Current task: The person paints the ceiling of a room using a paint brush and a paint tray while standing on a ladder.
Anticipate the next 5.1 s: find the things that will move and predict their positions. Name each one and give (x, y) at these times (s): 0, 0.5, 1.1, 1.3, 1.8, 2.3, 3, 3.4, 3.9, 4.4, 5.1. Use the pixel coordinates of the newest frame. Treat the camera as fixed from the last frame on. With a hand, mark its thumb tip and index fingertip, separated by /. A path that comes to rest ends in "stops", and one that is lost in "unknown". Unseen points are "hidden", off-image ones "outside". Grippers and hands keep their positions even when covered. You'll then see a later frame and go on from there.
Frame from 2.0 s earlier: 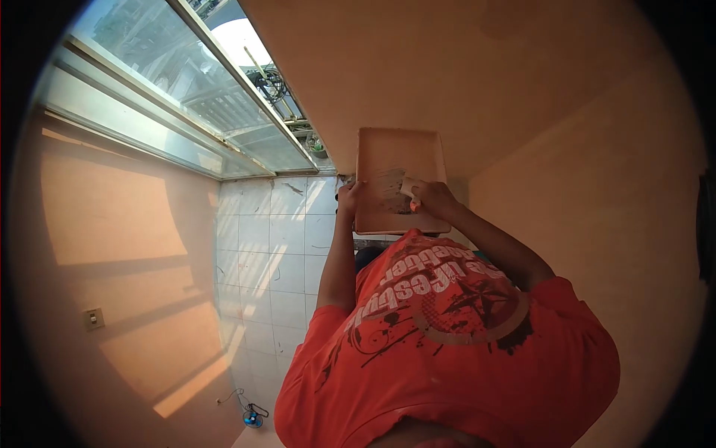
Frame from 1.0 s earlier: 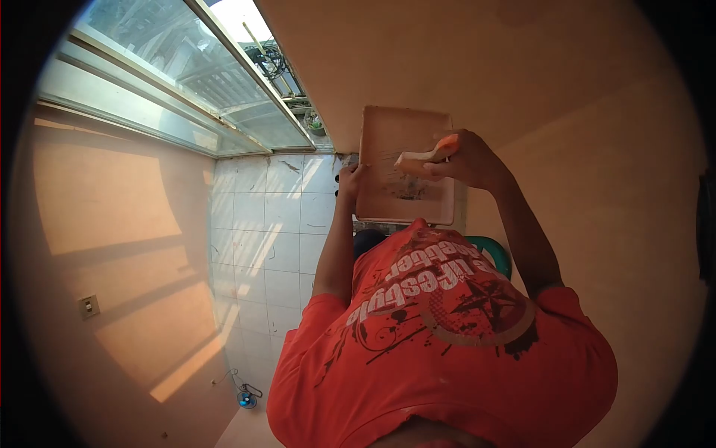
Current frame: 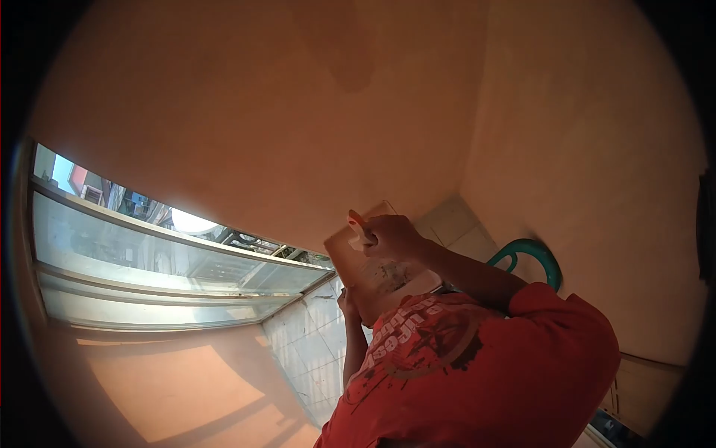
paint tray coated in peach paint: (377, 267) (377, 262) (376, 258) (377, 255) (371, 253) (372, 253) stops
paint brush with orange-tipped handle: (360, 232) (392, 234) (395, 240) (389, 231) (394, 251) (385, 235) (391, 246) (399, 224) outside outside (378, 102)
right hand: (368, 254)/(381, 245) (387, 237)/(396, 242) (390, 248)/(401, 246) (384, 234)/(390, 238) (392, 249)/(397, 250) (390, 229)/(396, 245) (385, 246)/(390, 247) (395, 219)/(398, 224) outside outside (371, 97)/(374, 101)

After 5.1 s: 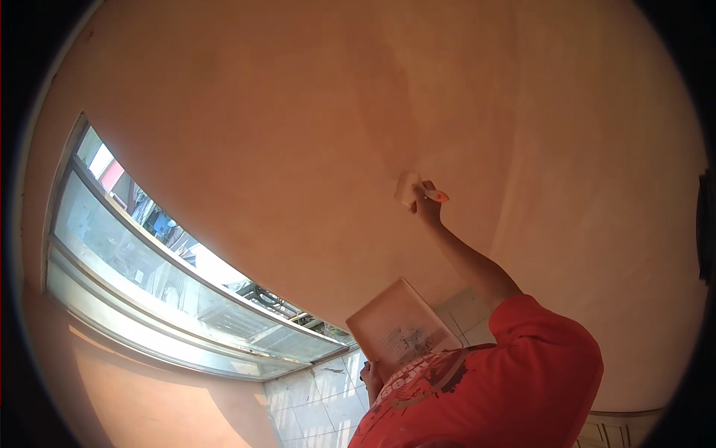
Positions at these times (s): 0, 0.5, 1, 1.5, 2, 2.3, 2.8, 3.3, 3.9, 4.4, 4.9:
paint brush with orange-tipped handle: (420, 190) (474, 283) (439, 298) (421, 347) (418, 355) (410, 353) (415, 357) (421, 337) (429, 343) (428, 335) (429, 344)
right hand: (414, 185)/(416, 189) (468, 280)/(468, 284) (440, 301)/(438, 298) (430, 348)/(432, 342) (426, 356)/(419, 351) (421, 357)/(417, 354) (417, 356)/(411, 352) (422, 344)/(417, 335) (432, 350)/(428, 339) (433, 342)/(429, 331) (431, 352)/(426, 341)

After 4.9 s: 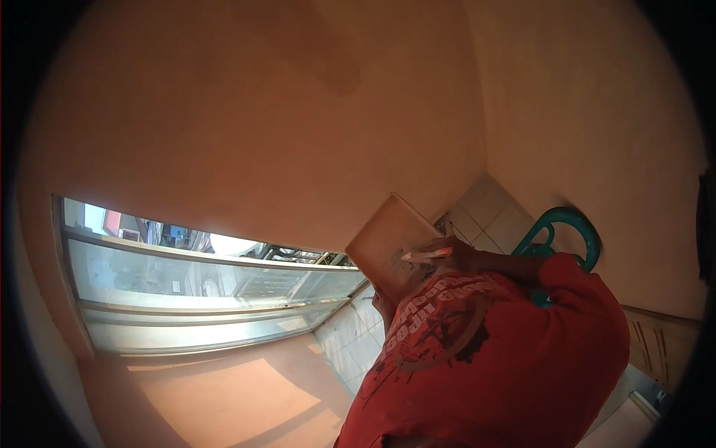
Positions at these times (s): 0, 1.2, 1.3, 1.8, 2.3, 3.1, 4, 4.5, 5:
paint tray coated in peach paint: hidden hidden hidden hidden hidden (406, 249) (405, 259) (408, 265) (410, 263)
paint brush with orange-tipped handle: (424, 255) (426, 246) (424, 246) (432, 232) (418, 243) (426, 241) (435, 252) stops
right hand: (427, 264)/(420, 253) (424, 246)/(429, 242) (421, 242)/(426, 238) (431, 231)/(439, 235) (412, 240)/(421, 239) (423, 239)/(430, 241) (429, 248)/(428, 243) (435, 252)/(433, 251) (434, 253)/(439, 254)

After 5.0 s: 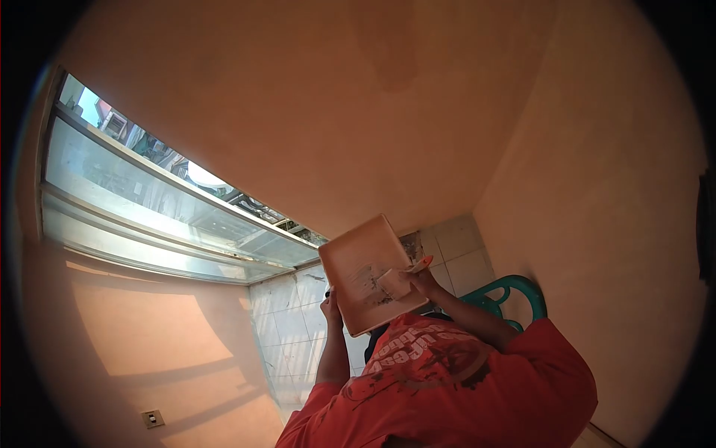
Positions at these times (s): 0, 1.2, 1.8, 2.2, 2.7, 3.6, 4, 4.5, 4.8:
right hand: (400, 274)/(403, 277) (405, 274)/(408, 269) (405, 274)/(408, 275) (407, 274)/(410, 276) (418, 276)/(422, 277) (403, 275)/(407, 279) stops

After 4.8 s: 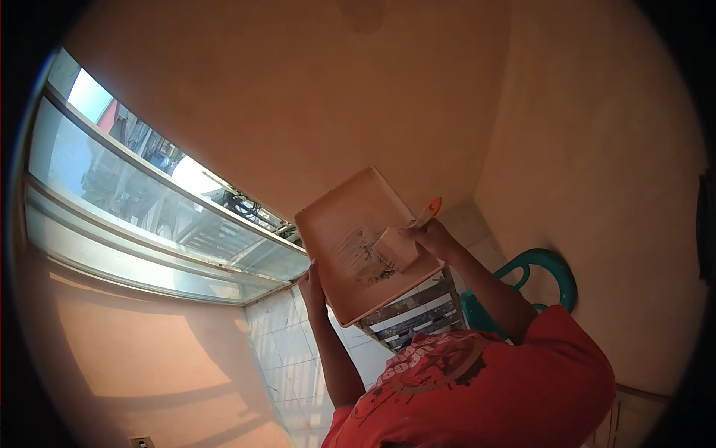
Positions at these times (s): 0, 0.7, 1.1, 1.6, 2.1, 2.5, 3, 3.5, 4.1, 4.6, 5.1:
paint brush with orange-tipped handle: (407, 237) (410, 240) (419, 217) (417, 210) (413, 202) (425, 178) (392, 41) (397, 59) (404, 84) (396, 68) (413, 14)
left hand: (313, 260)/(325, 269) (319, 264)/(328, 267) (318, 261)/(326, 266) (321, 270)/(328, 271) (321, 274)/(328, 272) (324, 284)/(329, 277) stops
right hand: (403, 231)/(407, 236) (405, 235)/(408, 233) (417, 214)/(419, 211) (422, 202)/(422, 205) (413, 196)/(411, 198) (428, 171)/(420, 169) (387, 35)/(384, 37) (395, 55)/(391, 57) (401, 78)/(397, 81) (394, 68)/(390, 68) (411, 10)/(405, 11)

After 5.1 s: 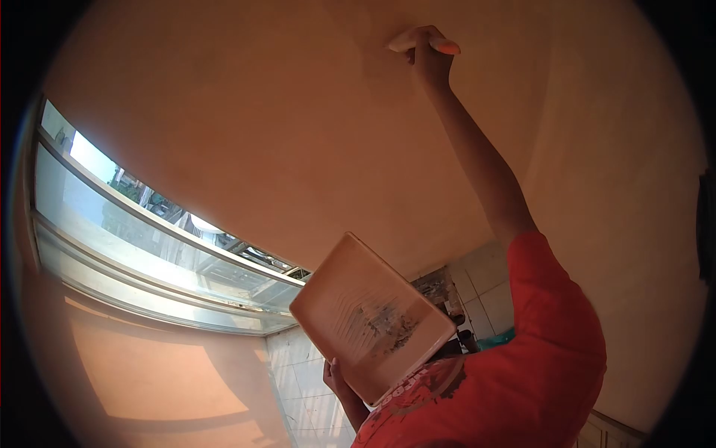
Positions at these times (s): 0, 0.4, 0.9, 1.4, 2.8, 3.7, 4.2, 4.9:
paint brush with orange-tipped handle: (421, 40) (439, 111) (437, 101) (433, 106) (382, 38) (404, 111) (396, 259) (411, 298)
right hand: (417, 35)/(411, 37) (435, 111)/(431, 110) (435, 105)/(424, 86) (429, 120)/(419, 98) (379, 31)/(376, 31) (397, 103)/(394, 104) (390, 262)/(375, 244) (408, 299)/(402, 290)

